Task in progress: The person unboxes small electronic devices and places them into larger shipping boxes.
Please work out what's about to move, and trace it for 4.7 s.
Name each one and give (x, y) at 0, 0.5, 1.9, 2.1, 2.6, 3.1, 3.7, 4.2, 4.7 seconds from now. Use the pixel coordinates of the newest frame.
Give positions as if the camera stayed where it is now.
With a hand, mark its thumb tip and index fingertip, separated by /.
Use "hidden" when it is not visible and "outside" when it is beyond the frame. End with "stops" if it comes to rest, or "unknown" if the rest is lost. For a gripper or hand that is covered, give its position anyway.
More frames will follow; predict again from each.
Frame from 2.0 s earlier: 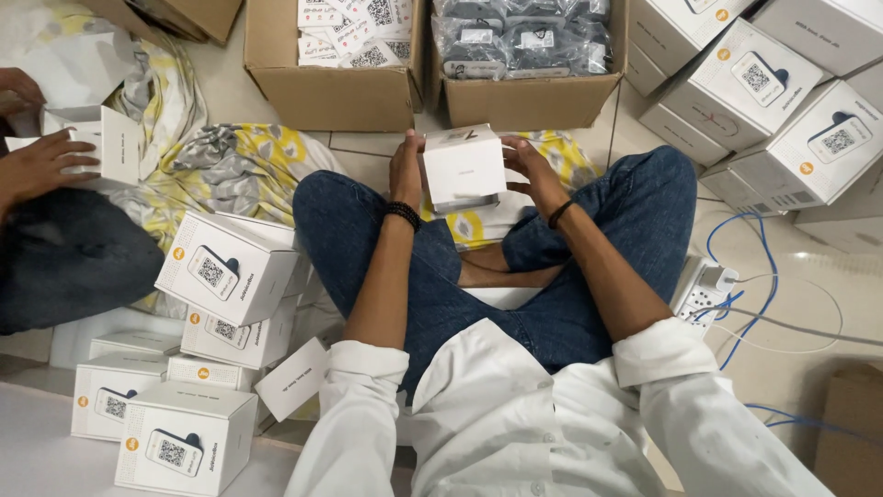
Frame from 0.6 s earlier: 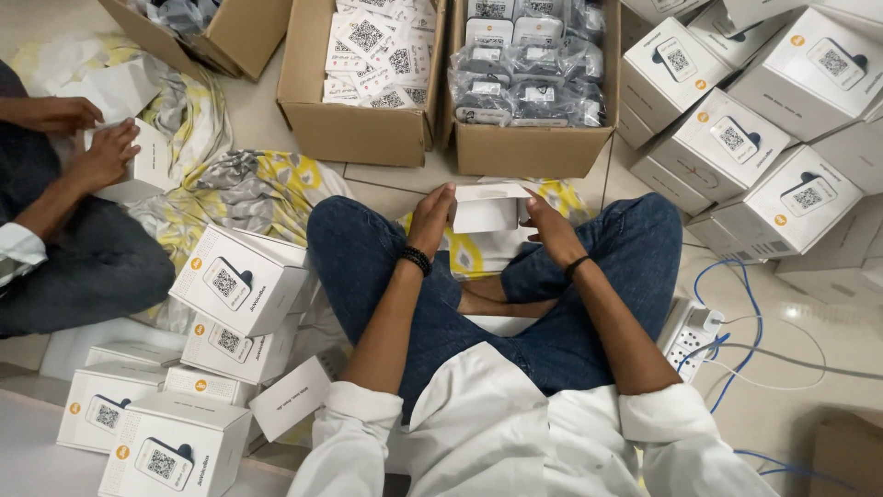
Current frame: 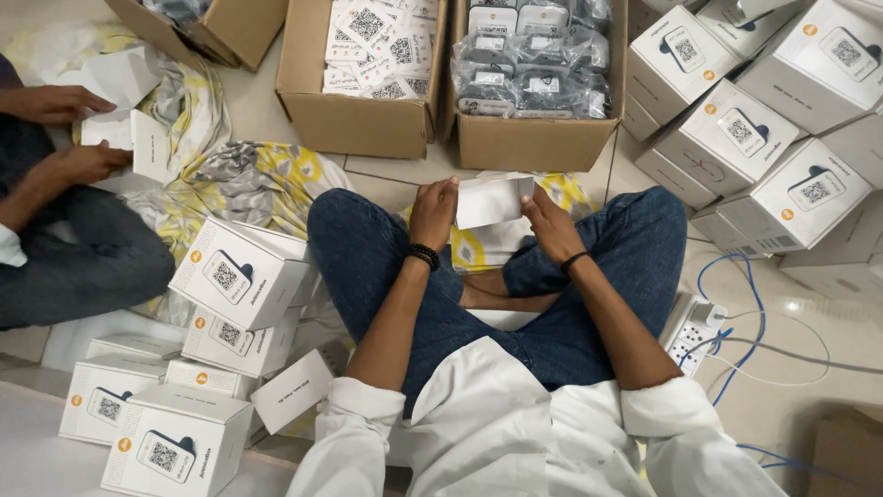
white product box with QR picture: (493, 203) (481, 195) (191, 298) (162, 392) (206, 379) stops
white product box with QR picture: hidden hidden hidden hidden hidden outside outside outside (497, 211)
left hand: (454, 181)/(452, 185) (453, 195)/(440, 180) (233, 357)/(169, 363) (173, 438)/(138, 446) (334, 237)/(321, 223) (739, 172)/(744, 155) (738, 204)/(742, 189) (607, 194)/(605, 185) (463, 211)/(495, 207)
right hand: (526, 198)/(527, 182) (515, 201)/(516, 181) (233, 298)/(224, 266) (200, 392)/(170, 360) (415, 214)/(408, 194) (841, 115)/(859, 103) outside (856, 104)/outside (477, 258)/(491, 219)

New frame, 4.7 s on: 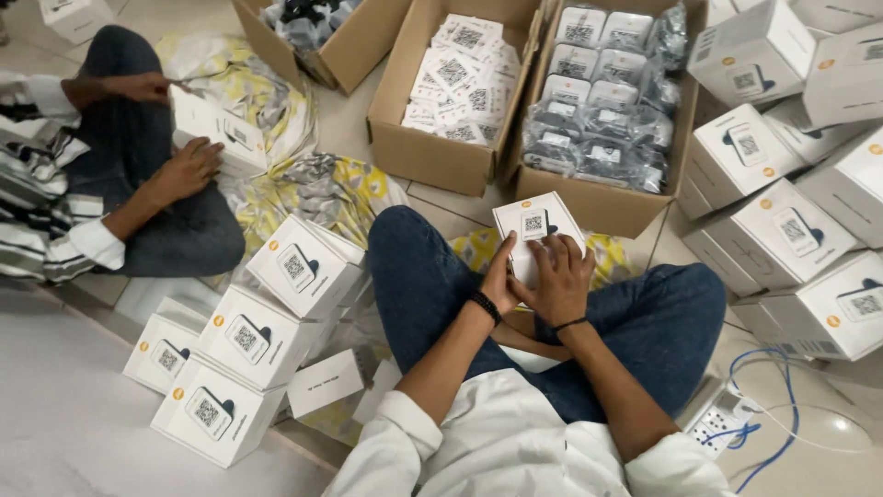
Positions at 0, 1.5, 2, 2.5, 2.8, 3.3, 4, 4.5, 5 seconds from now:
white product box with QR picture: (539, 237) (525, 234) (524, 250) (532, 262) stops
plastic-wrapped QR device: hidden hidden hidden hidden hidden (511, 240) (511, 240) (523, 260) (525, 267)
left hand: (507, 234)/(538, 236) (507, 257)/(503, 261) (454, 247)/(466, 251) (507, 259)/(507, 253) (504, 232)/(505, 207) (508, 221)/(506, 201) (505, 221)/(502, 198) (499, 218)/(502, 201) (491, 219)/(496, 203)
right hand: (512, 278)/(532, 244) (517, 306)/(512, 259) (548, 277)/(532, 256) (585, 185)/(574, 167) (514, 281)/(509, 256) (529, 268)/(527, 252) (531, 212)/(523, 208) (514, 246)/(512, 231) (505, 248)/(506, 232)

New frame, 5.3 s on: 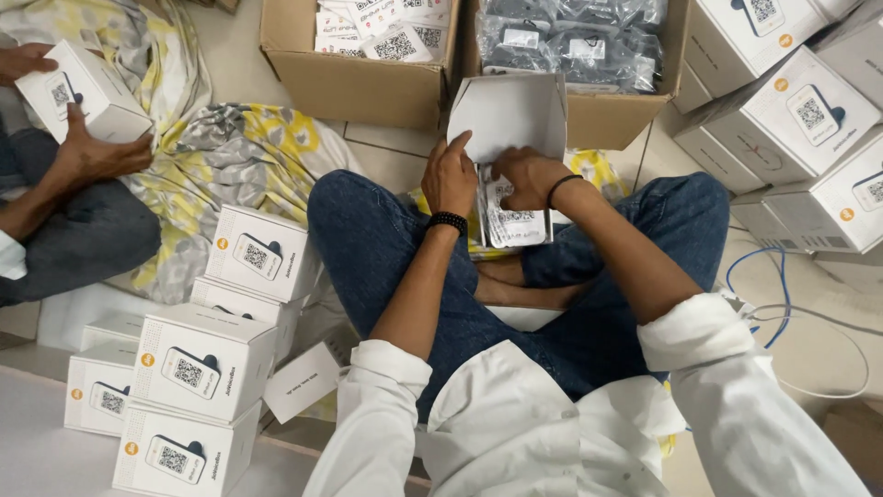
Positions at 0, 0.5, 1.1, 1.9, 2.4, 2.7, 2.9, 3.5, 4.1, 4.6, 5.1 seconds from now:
white product box with QR picture: (515, 196) (514, 195) (515, 195) (537, 181) (537, 181) (537, 181) (537, 181) (537, 181) (542, 207) (520, 194) (516, 171)
plastic-wrapped QR device: (517, 211) (511, 212) (523, 221) (585, 123) outside outside outside outside stops
left hand: (463, 155)/(467, 131) (464, 159)/(468, 133) (466, 162)/(468, 132) (589, 188)/(553, 95) outside outside outside (443, 90)/(432, 80) (487, 168)/(489, 166) (495, 180)/(477, 165) (505, 166)/(479, 164)
right hand: (507, 203)/(493, 179) (487, 193)/(482, 165) (495, 183)/(508, 187) (647, 78)/(605, 82) (668, 75)/(632, 48) (655, 85)/(612, 76) (650, 88)/(606, 79) (625, 105)/(577, 108) (581, 157)/(562, 157) (533, 173)/(552, 149) (542, 150)/(545, 147)

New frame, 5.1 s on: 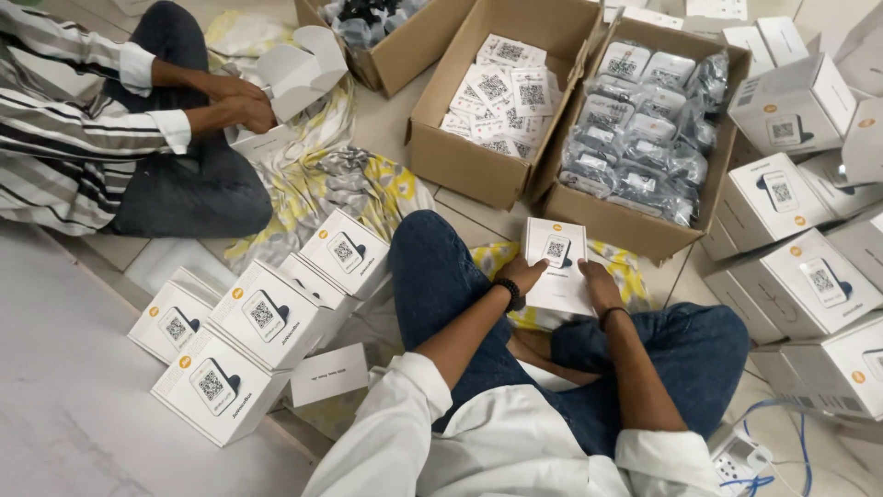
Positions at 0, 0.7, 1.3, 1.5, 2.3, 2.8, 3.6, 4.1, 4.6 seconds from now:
white product box with QR picture: (557, 265) (558, 285) (559, 280) (556, 282) (436, 199) (311, 250) (338, 243) stops
left hand: (548, 263)/(526, 259) (533, 249)/(526, 281) (540, 277)/(528, 258) (534, 282)/(516, 248) (450, 260)/(420, 232) (383, 263)/(346, 241) (663, 229)/(669, 179) (818, 247)/(837, 207) (787, 279)/(796, 253)
right hand: (582, 261)/(584, 262) (598, 264)/(598, 255) (579, 281)/(597, 261) (574, 281)/(599, 257) (480, 210)/(487, 195) (352, 256)/(339, 220) (782, 189)/(779, 181) outside (855, 257)/outside

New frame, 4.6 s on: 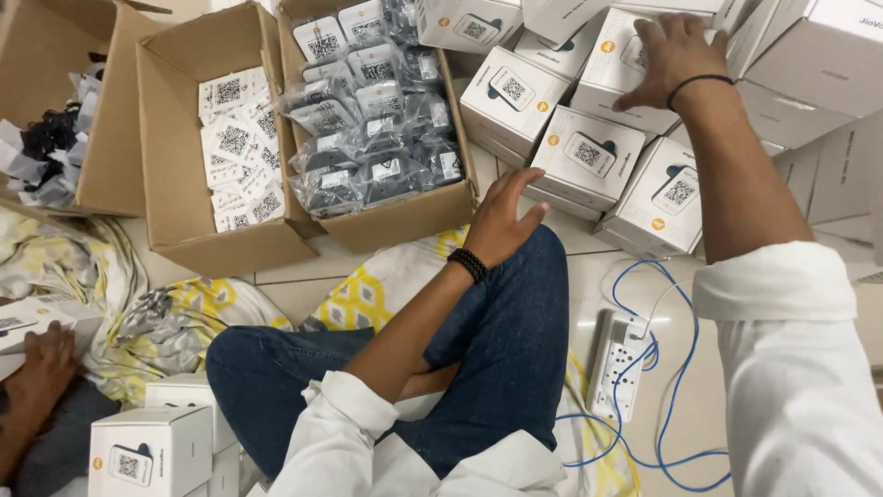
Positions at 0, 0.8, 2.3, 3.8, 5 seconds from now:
white product box with QR picture and blue circle: (585, 160) (585, 160) (400, 285) (382, 290) (386, 307)
white QR code card: hidden hidden hidden (380, 310) (177, 238)
left hand: (545, 207)/(541, 173) (554, 197)/(540, 166) (348, 264)/(366, 270) (301, 268)/(334, 261) (319, 265)/(333, 254)
right hand: (618, 112)/(642, 17) (608, 142)/(619, 50) (411, 291)/(423, 268) (411, 338)/(389, 307) (280, 270)/(271, 242)

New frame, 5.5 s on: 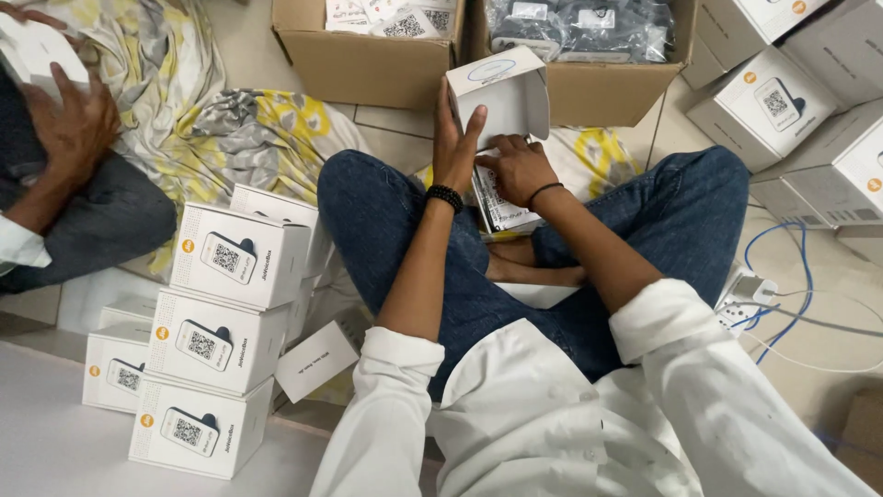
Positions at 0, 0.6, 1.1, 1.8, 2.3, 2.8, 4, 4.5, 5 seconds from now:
white product box with QR picture and blue circle: (508, 173) (512, 163) (515, 168) (528, 180) (528, 180) (528, 180) (543, 180) (543, 193) (507, 178)
plastic-wrapped QR device: (510, 196) (516, 195) (534, 209) (602, 86) (606, 69) outside outside hidden hidden
left hand: (479, 106)/(444, 78) (469, 124)/(457, 93) (471, 118)/(457, 89) (505, 84)/(480, 42) (588, 67)/outside outside (482, 144)/(471, 130) (501, 172)/(501, 160) (503, 205)/(474, 157)
right hand: (499, 178)/(479, 158) (487, 171)/(484, 149) (516, 190)/(496, 171) (660, 70)/(635, 52) (652, 62)/(604, 39) (695, 43)/(665, 27) (592, 139)/(580, 128) (569, 171)/(563, 144) (533, 198)/(541, 152)

